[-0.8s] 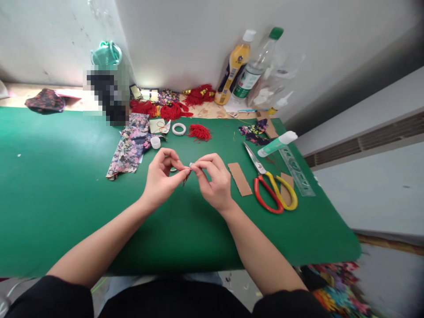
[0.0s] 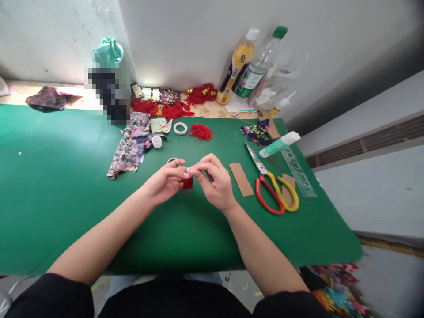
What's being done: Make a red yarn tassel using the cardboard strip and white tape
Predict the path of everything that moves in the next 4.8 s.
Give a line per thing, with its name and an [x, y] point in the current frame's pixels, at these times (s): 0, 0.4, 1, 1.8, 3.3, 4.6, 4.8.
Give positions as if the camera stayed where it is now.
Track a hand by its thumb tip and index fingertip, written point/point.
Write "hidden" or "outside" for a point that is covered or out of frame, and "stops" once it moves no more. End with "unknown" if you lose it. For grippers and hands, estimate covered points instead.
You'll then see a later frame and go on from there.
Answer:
small red yarn tassel: [187, 182] [187, 183] [190, 175] [190, 180] [193, 180] [190, 170] [191, 176]
left hand: [188, 176]/[184, 162] [187, 178]/[185, 164] [192, 166]/[184, 158] [197, 172]/[190, 165] [199, 172]/[194, 174] [193, 170]/[171, 160] [196, 169]/[173, 161]
right hand: [191, 170]/[189, 174] [191, 172]/[188, 177] [197, 163]/[197, 169] [196, 166]/[197, 172] [197, 166]/[196, 172] [193, 166]/[191, 169] [193, 164]/[194, 170]

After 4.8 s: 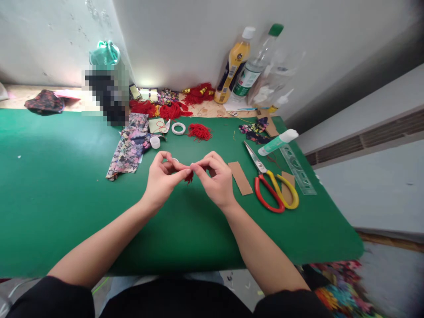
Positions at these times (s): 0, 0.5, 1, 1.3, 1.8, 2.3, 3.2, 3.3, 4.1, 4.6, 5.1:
left hand: [194, 169]/[171, 161] [191, 167]/[173, 160] [194, 168]/[174, 160] [194, 170]/[177, 161] [196, 173]/[181, 161] [194, 168]/[179, 156] [194, 167]/[177, 151] [195, 168]/[178, 151] [194, 169]/[183, 154] [193, 171]/[182, 155] [190, 167]/[177, 149]

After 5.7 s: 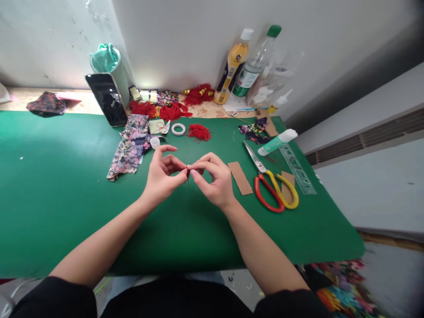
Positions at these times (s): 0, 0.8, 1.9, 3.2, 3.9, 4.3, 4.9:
small red yarn tassel: [186, 171] [190, 174] [186, 178] [191, 177] [163, 156] [170, 164] [169, 168]
thin white tape roll: [172, 164] [172, 164] [172, 164] [172, 164] [172, 164] [184, 163] [187, 157]
small white tape strip: hidden [191, 166] [186, 166] [190, 163] [235, 150] [236, 153] [239, 161]
left hand: [191, 173]/[176, 153] [192, 176]/[182, 160] [186, 167]/[188, 161] [203, 182]/[203, 187] [164, 166]/[165, 164] [180, 168]/[180, 170] [187, 167]/[165, 178]
right hand: [191, 170]/[188, 171] [192, 168]/[194, 172] [191, 169]/[188, 172] [197, 165]/[191, 168] [240, 153]/[238, 147] [222, 151]/[220, 147] [195, 166]/[189, 163]

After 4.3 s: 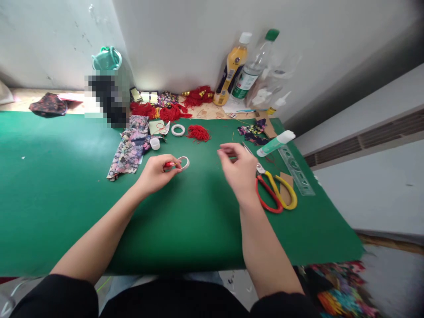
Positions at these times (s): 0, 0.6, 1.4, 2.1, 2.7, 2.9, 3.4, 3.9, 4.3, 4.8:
small red yarn tassel: [170, 164] [168, 168] [168, 170] [169, 171] [171, 174] [173, 174] [169, 169] [166, 167] [167, 170] [167, 171]
left hand: [180, 168]/[180, 170] [186, 167]/[164, 178] [188, 167]/[167, 179] [188, 167]/[166, 180] [185, 167]/[170, 182] [185, 168]/[171, 183] [185, 166]/[165, 180] [188, 167]/[163, 178] [187, 168]/[166, 181] [187, 168]/[168, 181]
right hand: [221, 152]/[219, 147] [194, 166]/[188, 163] [194, 167]/[189, 168] [195, 167]/[191, 164] [196, 165]/[193, 166] [196, 166]/[192, 167] [196, 167]/[194, 172] [193, 169]/[191, 162] [194, 167]/[192, 164] [195, 170]/[190, 169]

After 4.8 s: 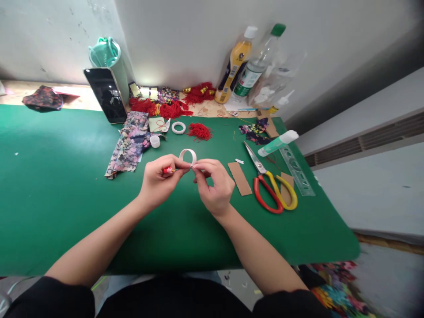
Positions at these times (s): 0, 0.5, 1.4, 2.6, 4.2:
small red yarn tassel: [168, 170] [163, 165] [168, 169] [175, 173] [166, 161]
left hand: [188, 167]/[168, 181] [191, 164]/[162, 177] [194, 169]/[167, 182] [181, 166]/[186, 172] [189, 164]/[182, 166]
right hand: [196, 169]/[192, 168] [193, 172]/[191, 178] [192, 168]/[197, 162] [190, 162]/[193, 157] [191, 160]/[194, 164]

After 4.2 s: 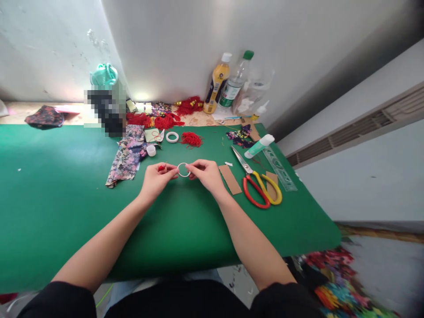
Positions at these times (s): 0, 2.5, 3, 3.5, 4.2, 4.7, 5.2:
small red yarn tassel: [162, 167] [166, 169] [167, 168] [161, 165] [165, 165] [170, 173] [180, 182]
thin white tape roll: [184, 170] [271, 168] stops
thicker white tape roll: [172, 137] [172, 137] [172, 137] [172, 137] [179, 155] [179, 158] [181, 160]
left hand: [183, 168]/[177, 171] [177, 169]/[173, 174] [177, 169]/[173, 174] [170, 161]/[168, 168] [175, 165]/[166, 171] [177, 169]/[171, 179] [178, 173]/[181, 179]

